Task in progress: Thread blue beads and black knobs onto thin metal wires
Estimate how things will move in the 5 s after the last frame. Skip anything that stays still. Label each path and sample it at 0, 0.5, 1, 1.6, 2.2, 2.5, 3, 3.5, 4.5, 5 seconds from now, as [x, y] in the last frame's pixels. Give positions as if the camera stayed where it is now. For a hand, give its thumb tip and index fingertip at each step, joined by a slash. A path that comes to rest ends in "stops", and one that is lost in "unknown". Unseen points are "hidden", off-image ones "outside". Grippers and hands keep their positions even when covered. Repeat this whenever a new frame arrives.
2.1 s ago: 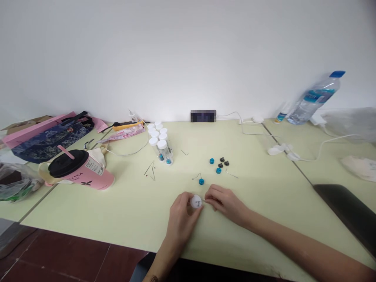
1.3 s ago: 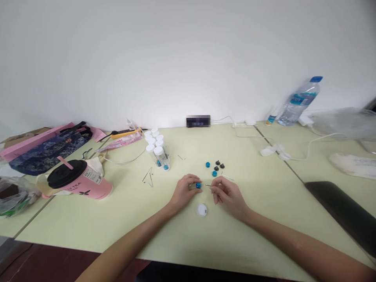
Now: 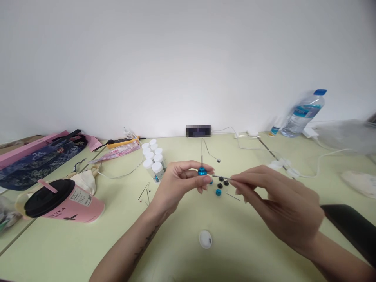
blue bead base with bent wire: [202, 171] [209, 180] [208, 182] [206, 179] [204, 176] [197, 169] [200, 175] [199, 174] [194, 172] [195, 173]
small metal hex key: [220, 177] [223, 179] [221, 181] [218, 186] [216, 181] [214, 178] [216, 184] [213, 181] [215, 184] [212, 181]
left hand: [214, 179]/[214, 171] [209, 178]/[218, 176] [210, 177]/[217, 179] [212, 181]/[217, 183] [214, 177]/[212, 183] [206, 170]/[205, 178] [209, 176]/[211, 183] [210, 174]/[211, 182] [207, 172]/[209, 179] [208, 174]/[209, 182]
right hand: [237, 181]/[234, 182] [240, 185]/[236, 185] [242, 191]/[230, 187] [244, 210]/[226, 199] [221, 191]/[217, 180] [235, 186]/[226, 180] [227, 186]/[234, 200] [236, 195]/[218, 188] [230, 193]/[219, 183] [234, 187]/[220, 183]

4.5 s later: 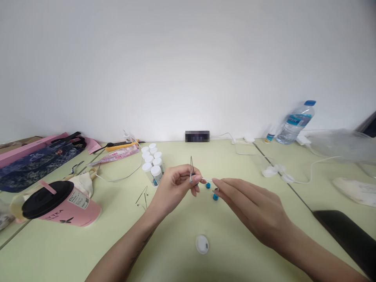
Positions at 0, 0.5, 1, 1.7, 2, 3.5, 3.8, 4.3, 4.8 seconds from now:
small metal hex key: [211, 186] [209, 184] [212, 183] [212, 185] [210, 183] [211, 183] [206, 177] [213, 185] [211, 183]
right hand: [225, 195]/[215, 186] [229, 190]/[216, 186] [222, 187]/[216, 183] [226, 188]/[218, 179] [230, 190]/[217, 184] [221, 189]/[209, 182] [217, 190]/[210, 185] [223, 180]/[214, 177] [219, 185]/[208, 180]

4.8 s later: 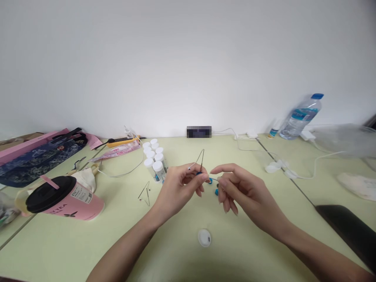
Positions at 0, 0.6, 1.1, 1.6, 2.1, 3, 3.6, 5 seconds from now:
blue bead base with bent wire: [199, 173] [201, 174] [184, 160] [193, 194] [188, 190] [191, 194] stops
small metal hex key: [214, 179] [213, 177] [207, 195] [203, 205] stops
bent metal wire with black tip: [143, 190] [143, 190] [143, 190] [143, 190] [143, 190] [143, 190] [141, 193] [135, 171]
left hand: [209, 174]/[208, 183] [211, 180]/[213, 177] [191, 162]/[196, 158] [194, 194]/[196, 194] [192, 193]/[193, 190] [174, 194]/[177, 186] [138, 188]/[139, 189] [128, 188]/[135, 185]
right hand: [223, 180]/[212, 175] [223, 176]/[211, 168] [210, 184]/[212, 189] [212, 201]/[211, 203] [233, 185]/[228, 187] [237, 178]/[232, 183] [236, 179]/[232, 184] [235, 180]/[230, 185]

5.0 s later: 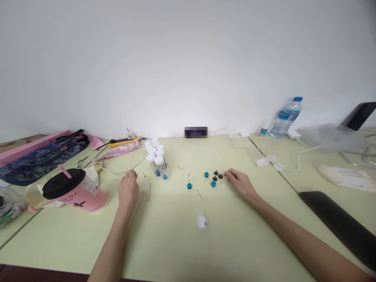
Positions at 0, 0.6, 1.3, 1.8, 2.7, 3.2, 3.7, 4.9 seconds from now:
blue bead base with bent wire: [189, 186] [189, 186] [189, 186] [189, 186] [190, 186] [198, 185] [196, 182] [196, 186]
black knob: [220, 176] [220, 176] [220, 176] [220, 176] [220, 176] [225, 173] [203, 183] [202, 186]
bent metal wire with black tip: [138, 165] [147, 176] [176, 190] [175, 190] [169, 190] stops
left hand: [131, 182]/[138, 178] [145, 181]/[148, 178] [166, 189]/[171, 191] [168, 189]/[170, 194] [192, 188]/[194, 183] [200, 187]/[200, 184] [196, 184]/[195, 181] [196, 186]/[195, 185]
right hand: [228, 172]/[225, 177] [228, 172]/[224, 177] [227, 173]/[224, 178] [227, 174]/[223, 178] [223, 177]/[221, 175] [226, 173]/[226, 175] [203, 185]/[200, 183] [205, 188]/[204, 186]

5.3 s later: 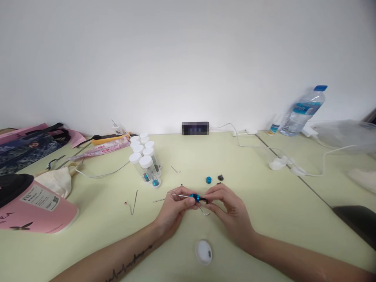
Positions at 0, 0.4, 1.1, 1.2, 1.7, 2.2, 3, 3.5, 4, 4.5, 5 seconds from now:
left hand: [197, 199]/[195, 197] [197, 200]/[195, 197] [197, 201]/[193, 198] [197, 201]/[194, 198] [197, 201]/[195, 199] [198, 202]/[195, 199] [199, 205]/[196, 200] [200, 209]/[197, 202] [195, 200]/[193, 196] [198, 204]/[195, 199] [193, 197]/[192, 193]
right hand: [207, 203]/[205, 201] [207, 203]/[206, 202] [205, 203]/[206, 201] [205, 203]/[206, 201] [206, 203]/[205, 204] [206, 204]/[205, 205] [204, 206]/[205, 203] [206, 197]/[205, 197] [202, 203]/[204, 198] [204, 198]/[206, 207] [203, 202]/[203, 193]

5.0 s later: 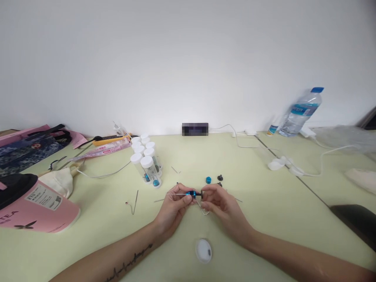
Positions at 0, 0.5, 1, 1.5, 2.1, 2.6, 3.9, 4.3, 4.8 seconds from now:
blue bead base with bent wire: [191, 194] [195, 200] [194, 198] [192, 195] [192, 194] [192, 195] [195, 199] stops
left hand: [194, 196]/[192, 193] [198, 203]/[195, 198] [196, 201]/[194, 197] [194, 198]/[192, 194] [193, 196]/[192, 193] [193, 196]/[191, 194] [197, 201]/[194, 198] [199, 203]/[195, 199] [197, 200]/[194, 197]
right hand: [203, 201]/[203, 192] [206, 196]/[208, 207] [211, 190]/[205, 205] [212, 189]/[200, 195] [213, 188]/[201, 192] [213, 189]/[201, 194] [203, 203]/[204, 199] [204, 198]/[207, 206] [204, 197]/[208, 209]

